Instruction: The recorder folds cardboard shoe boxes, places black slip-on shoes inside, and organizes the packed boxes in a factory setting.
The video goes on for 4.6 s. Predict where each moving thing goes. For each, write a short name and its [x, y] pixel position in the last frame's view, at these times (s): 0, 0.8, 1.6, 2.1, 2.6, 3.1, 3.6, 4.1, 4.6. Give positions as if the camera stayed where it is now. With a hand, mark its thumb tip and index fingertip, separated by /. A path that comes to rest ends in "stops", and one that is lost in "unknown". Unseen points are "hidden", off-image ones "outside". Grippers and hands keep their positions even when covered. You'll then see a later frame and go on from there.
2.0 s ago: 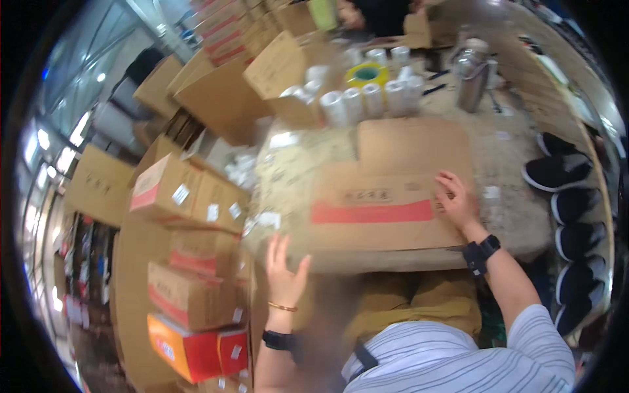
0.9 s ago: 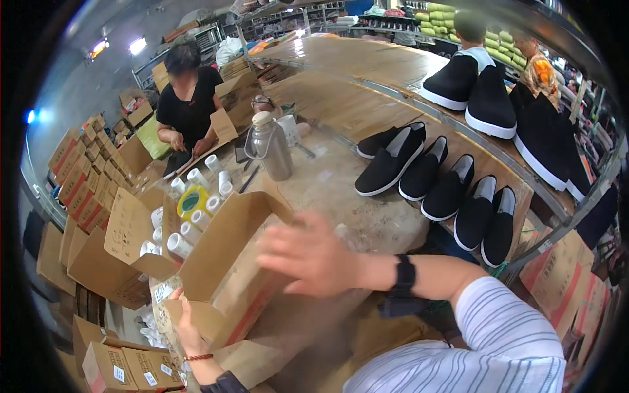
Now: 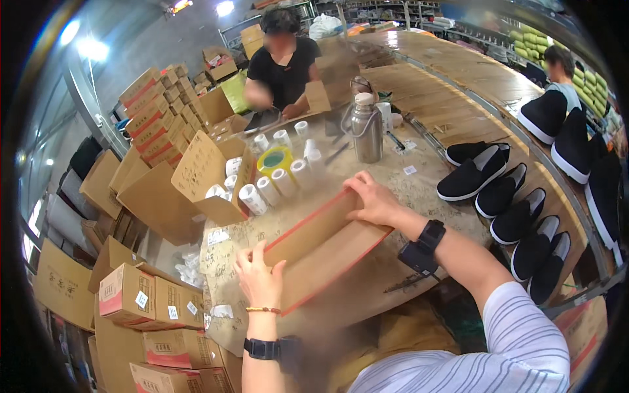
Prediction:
brown cardboard shoe box with red stripe: [319, 246] [319, 237] [322, 241] [298, 263] [298, 263] [311, 237] [305, 243] [310, 257] [325, 264]
black slip-on shoe: [474, 173] [475, 177] [471, 170] [445, 220] [295, 234] [311, 237] [311, 237] hidden hidden
black slip-on shoe: [470, 152] [472, 152] [451, 229] [406, 263] [328, 254] [325, 258] [325, 258] hidden hidden
left hand: [280, 266]/[261, 240] [293, 265]/[281, 243] [297, 268]/[284, 245] [379, 290]/[365, 261] [318, 285]/[323, 273] [267, 259]/[245, 247] [276, 252]/[248, 245] [301, 287]/[286, 248] [331, 299]/[307, 264]
right hand: [351, 219]/[345, 185] [472, 160]/[475, 150] [470, 174]/[443, 168] [442, 228]/[417, 217] [336, 241]/[340, 235] [364, 193]/[364, 189] [360, 208]/[363, 187] [371, 250]/[333, 215] [378, 236]/[364, 216]

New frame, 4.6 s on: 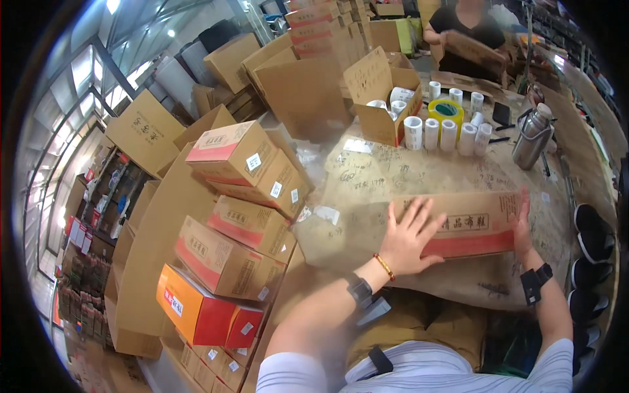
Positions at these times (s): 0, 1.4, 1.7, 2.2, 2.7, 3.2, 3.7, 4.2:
brown cardboard shoe box with red stripe: [460, 226] [243, 220] stops
left hand: [437, 260]/[442, 216] [343, 241]/[331, 209] [440, 281]/[452, 261] [470, 302]/[507, 283] [470, 301]/[506, 282] [466, 299]/[503, 280] stops
right hand: [499, 232]/[496, 208] [441, 255]/[439, 247] [484, 311]/[482, 304] outside unknown

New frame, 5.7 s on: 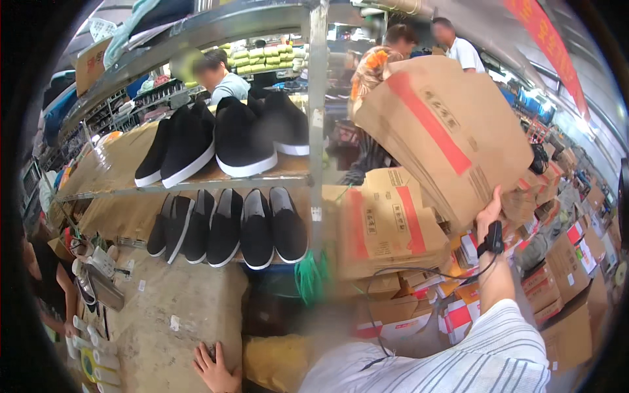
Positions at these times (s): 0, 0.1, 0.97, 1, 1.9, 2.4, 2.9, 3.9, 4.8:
stack of flat cardboard shoe boxes: [447, 138] [452, 140] [107, 295] [104, 319] [163, 390] outside outside outside outside
right hand: [498, 184]/[490, 180] [492, 201]/[481, 193] [187, 245]/[179, 222] [175, 265]/[165, 239] [167, 330]/[171, 334] [195, 367]/[174, 336] [194, 367]/[175, 343] outside/[169, 386] [118, 380]/[119, 379]

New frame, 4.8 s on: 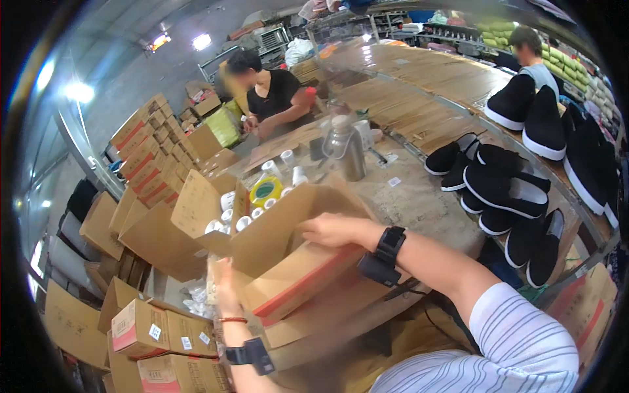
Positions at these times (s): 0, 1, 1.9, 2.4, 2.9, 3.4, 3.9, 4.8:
brown cardboard shoe box with red stripe: [290, 255] [307, 264] [318, 260] [314, 256] [296, 251] [296, 251] [296, 251] [307, 273]
black slip-on shoe: [504, 193] [504, 193] [492, 190] [483, 193] [437, 236] [404, 236] [309, 253] hidden
black slip-on shoe: [511, 164] [511, 164] [494, 161] [471, 153] [365, 217] [333, 253] [324, 278] hidden
left hand: [232, 265]/[228, 256] [248, 280]/[242, 263] [290, 285]/[276, 263] [292, 289]/[274, 267] [375, 278]/[369, 262] [307, 292]/[309, 274] [264, 288]/[255, 283] [316, 301]/[296, 257]
right hand: [300, 235]/[299, 233] [336, 239]/[327, 202] [498, 169]/[512, 162] [500, 157]/[495, 159] [425, 230]/[404, 215] [401, 232]/[374, 227] [353, 210]/[355, 207] [371, 256]/[331, 229]

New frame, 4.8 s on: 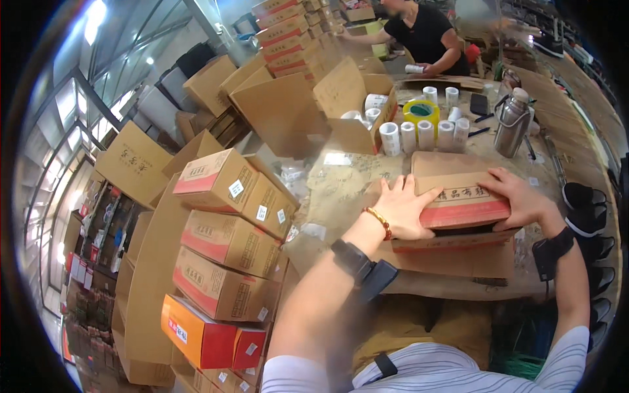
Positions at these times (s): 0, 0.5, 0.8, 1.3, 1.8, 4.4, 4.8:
brown cardboard shoe box with red stripe: [454, 211] [453, 240] [288, 253] [143, 307] [246, 330] hidden hidden
left hand: [428, 242]/[436, 189] [419, 268]/[414, 248] [364, 304]/[340, 273] [182, 361]/[167, 329] [277, 356]/[183, 305] [305, 349]/[311, 343] [386, 307]/[383, 307]
right hand: [497, 234]/[482, 185] [524, 238]/[510, 223] [423, 296]/[403, 250] [458, 217]/[458, 200] [365, 334]/[337, 266] [417, 334]/[419, 330] [473, 324]/[484, 314]

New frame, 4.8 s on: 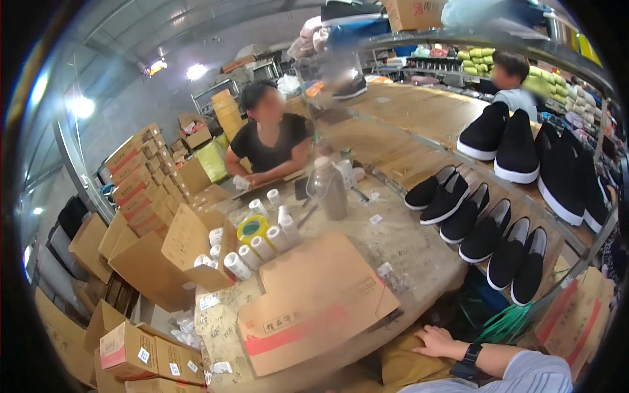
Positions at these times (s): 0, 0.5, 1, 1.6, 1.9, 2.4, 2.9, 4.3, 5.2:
stack of flat cardboard shoe boxes: [316, 305] [316, 305] [316, 305] [313, 302] [315, 305] [314, 305] hidden [343, 315] [343, 315]
brown cardboard shoe box with red stripe: hidden hidden hidden hidden hidden hidden [302, 305] [293, 280] [303, 289]
left hand: [334, 389]/[332, 390] [344, 392]/[342, 390] outside [254, 369]/[241, 362] [260, 362]/[249, 357] [258, 362]/[249, 357] [232, 362]/[227, 350] [264, 297]/[232, 272] [287, 307]/[271, 291]
right hand: [415, 349]/[418, 336] [411, 355]/[414, 352] [419, 357]/[420, 355] [382, 304]/[385, 284] [387, 302]/[384, 287] [389, 301]/[384, 290] [378, 315]/[379, 287] [330, 210]/[332, 197] [409, 197]/[415, 191]

